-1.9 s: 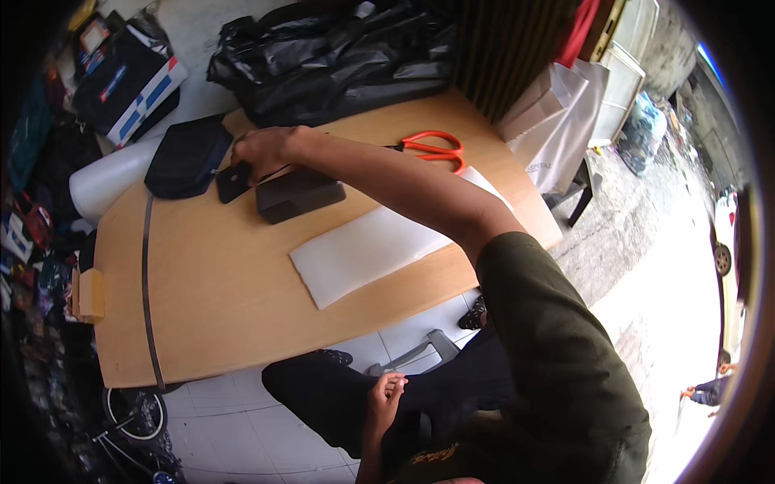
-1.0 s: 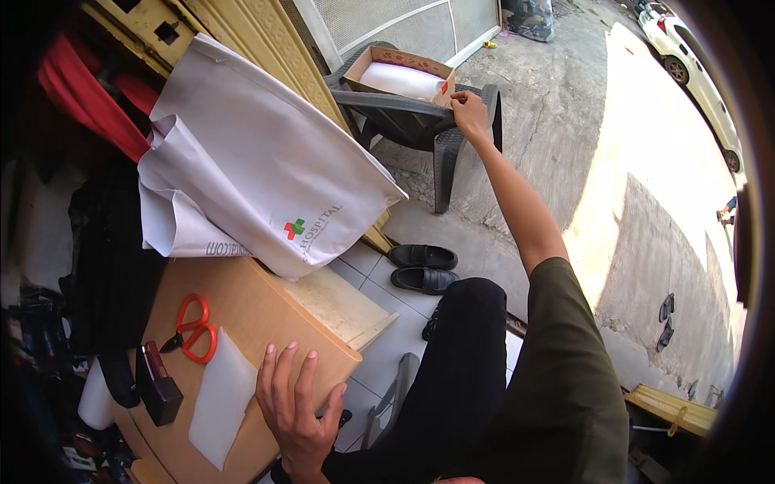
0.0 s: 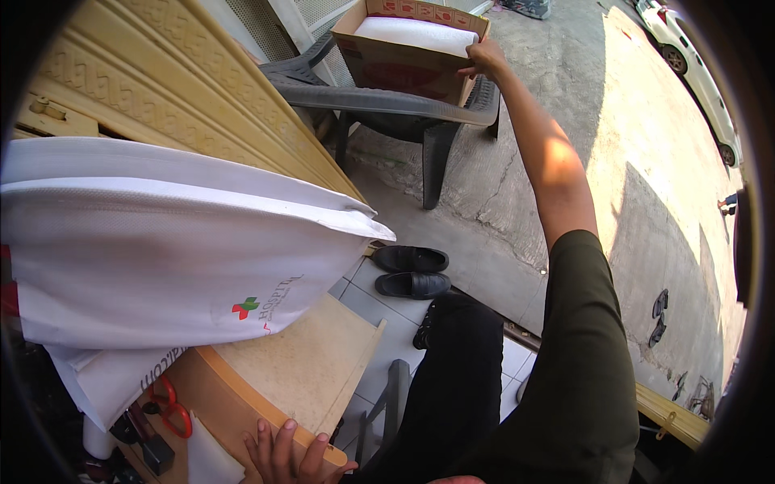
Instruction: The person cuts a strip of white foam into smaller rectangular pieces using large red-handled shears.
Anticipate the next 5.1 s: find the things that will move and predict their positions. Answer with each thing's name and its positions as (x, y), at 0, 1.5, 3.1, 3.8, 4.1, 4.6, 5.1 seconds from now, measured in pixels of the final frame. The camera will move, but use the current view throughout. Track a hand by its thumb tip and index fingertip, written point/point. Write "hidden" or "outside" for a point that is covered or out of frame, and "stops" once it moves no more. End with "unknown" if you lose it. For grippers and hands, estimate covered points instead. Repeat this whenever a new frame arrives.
cardboard box with white foam inside: (409, 51) (434, 335) (437, 339) (428, 348) (433, 356) (432, 352) (428, 352)
left hand: (346, 462)/(324, 439) (330, 445)/(302, 440) (337, 445)/(305, 438) (336, 445)/(314, 433) (330, 443)/(312, 431) (381, 463)/(378, 457) (392, 367)/(400, 365)
right hand: (464, 51)/(466, 54) (499, 334)/(502, 328) (483, 362)/(483, 356) (479, 368)/(484, 367) (476, 376)/(481, 378) (465, 373)/(484, 373) (450, 324)/(451, 317)

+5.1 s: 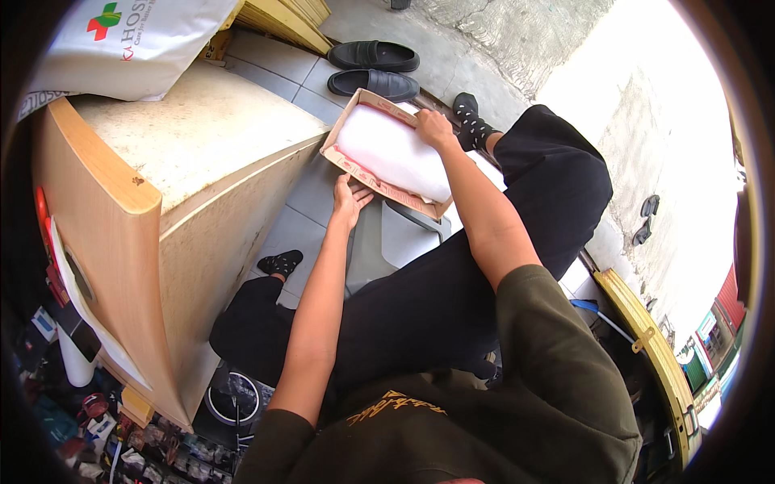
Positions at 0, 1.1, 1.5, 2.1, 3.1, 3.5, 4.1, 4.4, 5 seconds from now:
cardboard box with white foam inside: (391, 152) (426, 147) (430, 155) (429, 185) (404, 172) (398, 171) (412, 148) (406, 151) (394, 161)
left hand: (348, 173)/(358, 175) (326, 155)/(355, 134) (340, 138)/(357, 129) (356, 161)/(377, 161) (332, 143)/(362, 143) (332, 156)/(333, 161) (365, 169)/(350, 178) (396, 176)/(386, 180) (368, 186)/(363, 181)
right hand: (419, 125)/(420, 119) (447, 75)/(444, 98) (451, 99)/(447, 120) (436, 104)/(432, 123) (374, 90)/(384, 107) (374, 105)/(383, 114) (412, 116)/(421, 100) (427, 117)/(432, 112) (419, 130)/(417, 126)

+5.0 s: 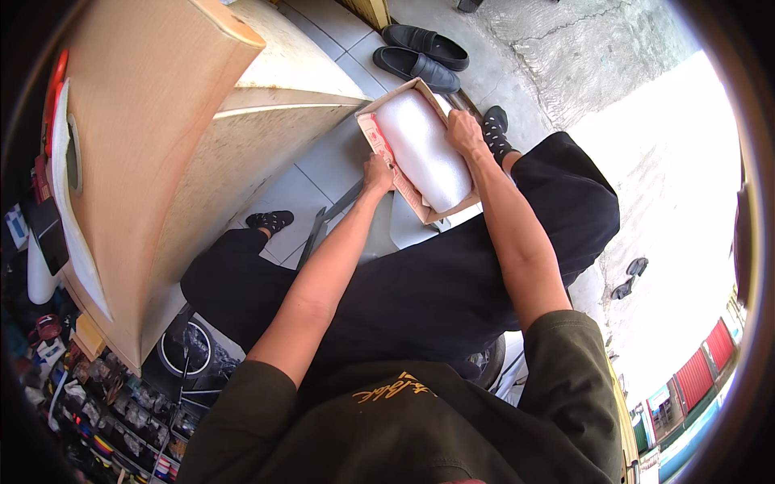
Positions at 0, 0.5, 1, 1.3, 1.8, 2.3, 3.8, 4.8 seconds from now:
cardboard box with white foam inside: (420, 150) (421, 154) (420, 156) (411, 167) (418, 153) (434, 169) (315, 202) (276, 243)
left hand: (387, 166)/(382, 160) (390, 170)/(385, 166) (381, 176)/(363, 166) (360, 239)/(353, 214) (364, 256)/(356, 230) (362, 272)/(362, 243) (347, 281)/(344, 257) (107, 283)/(73, 267)
right hand: (454, 128)/(453, 124) (454, 135)/(452, 132) (451, 131)/(466, 112) (461, 101)/(481, 79) (439, 157)/(453, 139) (462, 142)/(462, 138) (305, 171)/(299, 161) (29, 161)/(29, 145)

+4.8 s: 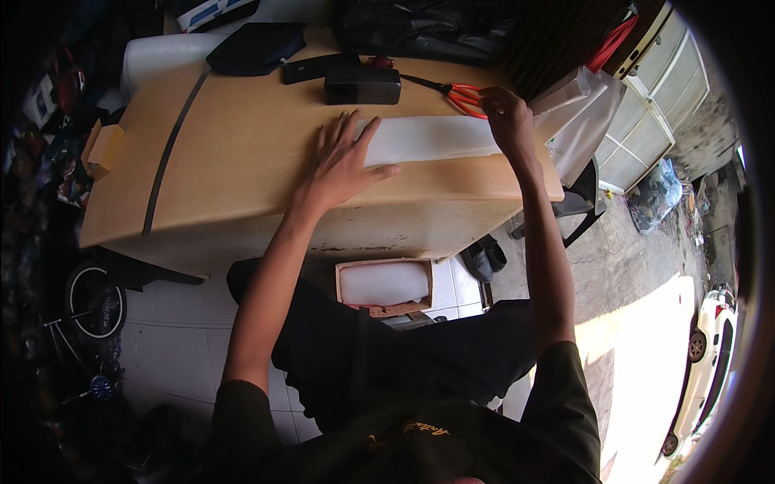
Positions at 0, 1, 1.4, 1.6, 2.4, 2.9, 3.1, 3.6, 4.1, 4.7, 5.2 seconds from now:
large red-handled shears: (455, 93) (548, 203) (472, 300) (458, 308) (442, 308) (425, 287) (422, 288) (418, 281) (414, 273) (417, 272) (411, 261)
long white foam strip: (430, 138) (430, 138) (444, 148) (439, 149) (435, 151) (430, 159) (426, 160) (427, 166) (426, 174) stops
left hand: (390, 161)/(375, 119) (414, 176)/(390, 127) (399, 182)/(382, 128) (396, 182)/(384, 126) (387, 162)/(373, 131) (378, 181)/(345, 153) (371, 179)/(340, 155) (374, 191)/(345, 165) (374, 201)/(347, 170) (375, 200)/(347, 168) (379, 204)/(352, 171)
right hand: (486, 104)/(481, 97) (555, 215)/(540, 219) (485, 321)/(469, 307) (447, 326)/(448, 318) (459, 329)/(426, 313) (426, 300)/(410, 296) (428, 302)/(409, 297) (426, 284)/(402, 289) (401, 276)/(399, 283) (400, 273)/(400, 283) (399, 254)/(398, 278)

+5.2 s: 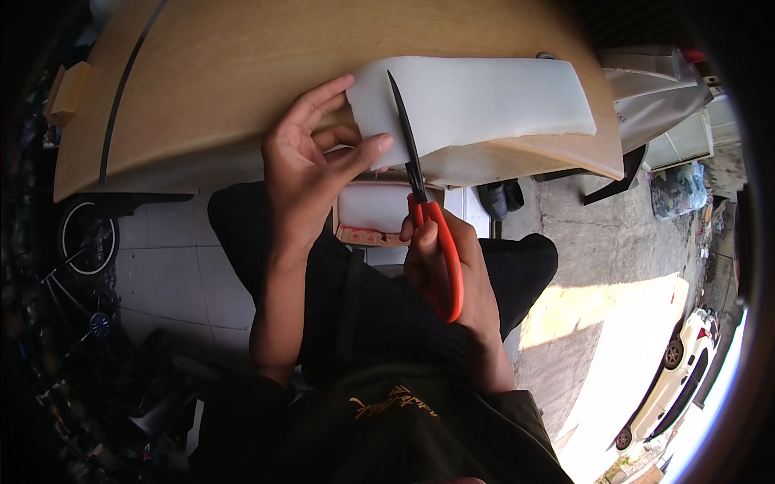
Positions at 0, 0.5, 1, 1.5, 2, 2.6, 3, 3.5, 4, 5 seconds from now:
large red-handled shears: (424, 208) (420, 186) (420, 183) (416, 197) (456, 193) (451, 191) (448, 191) (447, 189) (455, 188) (485, 162)
long white foam strip: (470, 100) (470, 101) (470, 99) (485, 98) (485, 98) (485, 98) (485, 98) (497, 97) (495, 95) (475, 4)
small white foam rectangle: hidden hidden hidden (356, 119) (331, 100) (366, 109) (391, 100) (397, 78) (398, 66) (314, 3)
left hand: (391, 140)/(353, 83) (387, 139)/(350, 79) (379, 141)/(347, 83) (371, 141)/(334, 86) (344, 120)/(295, 68) (383, 130)/(350, 87) (382, 106)/(362, 73) (406, 98)/(364, 56) (422, 92)/(392, 49) (322, 8)/outside
right hand: (412, 223)/(404, 239) (405, 196)/(401, 217) (408, 189)/(407, 226) (432, 219)/(395, 225) (485, 206)/(434, 227) (464, 188)/(429, 230) (451, 190)/(425, 228) (462, 188)/(421, 226) (484, 190)/(425, 221) (502, 137)/(469, 191)

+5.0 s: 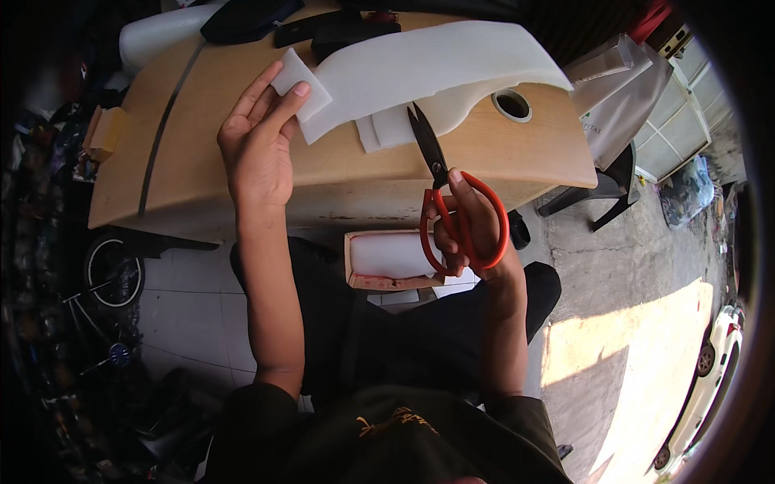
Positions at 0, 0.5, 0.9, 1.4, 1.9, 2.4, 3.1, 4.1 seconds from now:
large red-handled shears: (446, 190) (467, 182) (429, 44) (362, 16) outside (507, 53) (559, 139) (353, 229)
long white foam strip: (424, 60) (287, 90) (314, 128) (320, 129) (320, 127) (319, 126) (311, 132) (339, 175)
small white foam rectangle: (300, 83) (192, 147) (223, 155) (227, 154) (229, 153) (226, 154) (219, 163) (244, 244)
black rectangular box: (351, 35) (351, 35) (351, 35) (354, 47) (394, 33) (510, 87) (501, 90) (501, 90)
left hand: (304, 88)/(283, 66) (190, 153)/(177, 132) (229, 161)/(216, 138) (235, 161)/(221, 138) (234, 161)/(222, 137) (233, 161)/(219, 138) (230, 175)/(201, 165) (243, 249)/(245, 237)
right hand: (455, 166)/(438, 217) (478, 168)/(457, 211) (407, 62)/(431, 56) (355, 53)/(371, 25) (404, 38)/(413, 7) (525, 102)/(512, 51) (546, 147)/(532, 142) (310, 239)/(335, 241)

